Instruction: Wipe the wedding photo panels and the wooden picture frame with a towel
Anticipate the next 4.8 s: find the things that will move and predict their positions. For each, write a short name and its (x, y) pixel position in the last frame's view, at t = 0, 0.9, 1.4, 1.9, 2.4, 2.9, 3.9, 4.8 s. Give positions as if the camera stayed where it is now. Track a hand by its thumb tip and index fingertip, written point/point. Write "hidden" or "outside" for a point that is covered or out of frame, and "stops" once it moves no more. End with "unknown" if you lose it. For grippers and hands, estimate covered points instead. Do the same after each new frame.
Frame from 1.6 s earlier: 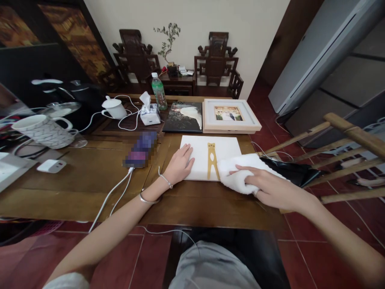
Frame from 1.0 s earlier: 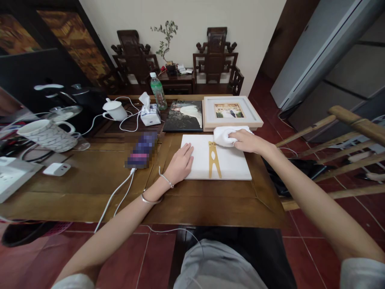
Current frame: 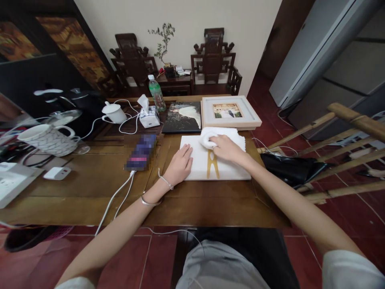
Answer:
white folded towel: (221, 139) (213, 142) (219, 177) (210, 144) (217, 162) (193, 137) (245, 164) (252, 178)
left hand: (192, 158)/(194, 149) (192, 158)/(195, 148) (190, 159)/(194, 149) (184, 147)/(188, 140) (190, 151)/(193, 143) (192, 158)/(199, 150) stops
right hand: (217, 146)/(209, 146) (207, 154)/(197, 150) (209, 198)/(202, 198) (200, 159)/(193, 156) (213, 178)/(203, 180) (187, 142)/(184, 144) (249, 179)/(236, 179) (262, 201)/(248, 204)

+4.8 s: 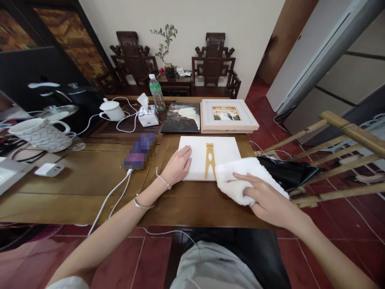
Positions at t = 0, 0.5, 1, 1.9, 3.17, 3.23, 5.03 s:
white folded towel: (248, 180) (233, 142) (239, 172) (218, 178) (209, 145) (209, 145) (190, 135)
right hand: (257, 202)/(243, 205) (234, 151)/(225, 151) (253, 185)/(239, 183) (212, 200)/(199, 199) (201, 157)/(192, 155) (201, 157)/(193, 156) (188, 136)/(185, 138)

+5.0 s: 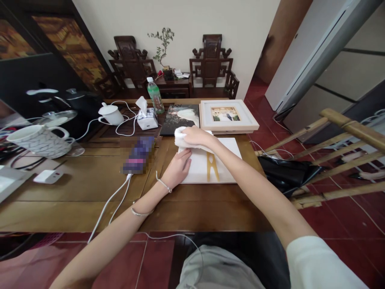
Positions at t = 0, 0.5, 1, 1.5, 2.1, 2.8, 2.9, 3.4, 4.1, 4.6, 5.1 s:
white folded towel: (189, 137) (232, 141) (238, 163) (231, 145) (231, 148) (223, 176) (220, 165) (215, 160) (209, 146) (216, 168) (191, 138)
left hand: (190, 159)/(195, 154) (190, 160)/(195, 154) (190, 160)/(195, 154) (190, 160)/(195, 153) (190, 160)/(195, 153) (190, 161)/(195, 153) (190, 160)/(195, 153) (189, 160)/(193, 151) (186, 154)/(191, 146) (187, 153)/(190, 147) (191, 160)/(195, 153)
right hand: (187, 138)/(185, 140) (235, 142)/(230, 143) (249, 170)/(241, 174) (238, 148)/(236, 150) (233, 151)/(228, 154) (221, 196)/(205, 196) (217, 181)/(203, 180) (210, 177)/(200, 177) (201, 159)/(191, 157) (213, 183)/(207, 188) (185, 142)/(184, 144)

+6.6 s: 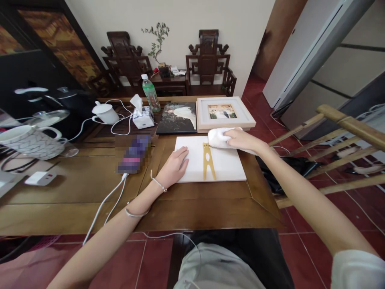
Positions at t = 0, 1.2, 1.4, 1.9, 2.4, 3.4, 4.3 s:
white folded towel: (226, 139) (205, 136) (210, 135) (214, 135) (202, 137) (212, 166) (220, 157)
right hand: (232, 142)/(228, 144) (203, 135)/(199, 133) (206, 135)/(202, 132) (211, 134)/(206, 131) (199, 137)/(195, 136) (210, 180)/(204, 185) (228, 172)/(215, 174)

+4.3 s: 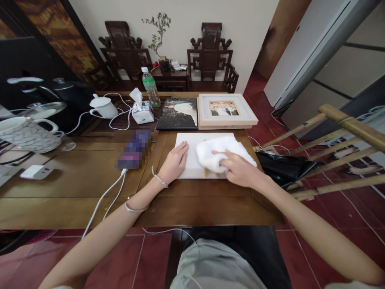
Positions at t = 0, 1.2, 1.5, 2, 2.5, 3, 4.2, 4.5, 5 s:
white folded towel: (221, 154) (208, 144) (220, 177) (221, 139) (219, 175) (232, 142) (206, 159) (318, 138) (279, 140)
white wedding couple photo panel: (208, 156) (208, 156) (208, 156) (208, 156) (208, 156) (208, 156) (205, 159) (251, 127) (227, 176)
left hand: (188, 153)/(192, 146) (186, 155)/(193, 146) (186, 155)/(191, 147) (187, 155)/(191, 147) (187, 155)/(192, 146) (187, 155)/(192, 147) (151, 136)/(151, 133) (187, 153)/(183, 142) (213, 206)/(211, 189)
right hand: (229, 170)/(216, 172) (206, 160)/(194, 159) (224, 198)/(208, 199) (219, 146)/(211, 148) (226, 196)/(209, 197) (227, 152)/(217, 150) (205, 183)/(194, 182) (253, 152)/(255, 140) (257, 157)/(249, 157)

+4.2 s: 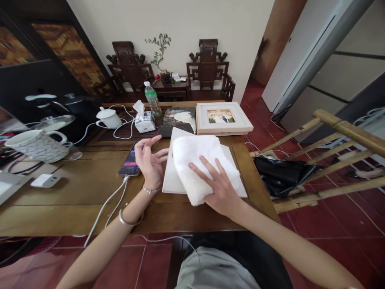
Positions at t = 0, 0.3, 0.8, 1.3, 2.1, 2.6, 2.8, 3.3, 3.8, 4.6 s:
white folded towel: (203, 165) (303, 143) (271, 145) (253, 146) (236, 176) stops
white wedding couple photo panel: (202, 165) (241, 135) (222, 181) (188, 175) (170, 167) (168, 165) (168, 162) (168, 162) (168, 164) (165, 153)
left hand: (151, 144)/(152, 142) (185, 160)/(181, 149) (209, 210)/(208, 194) (174, 199)/(172, 184) (162, 185)/(161, 173) (164, 184)/(161, 173) (165, 183)/(163, 174) (164, 182)/(163, 175) (163, 185)/(161, 179) (162, 170)/(161, 164)
right hand: (202, 188)/(192, 187) (244, 158)/(246, 146) (250, 162)/(243, 162) (259, 171)/(257, 180) (217, 166)/(216, 171) (184, 131)/(183, 127) (182, 133)/(181, 126) (183, 137)/(177, 128) (189, 136)/(172, 130) (183, 127)/(171, 120)

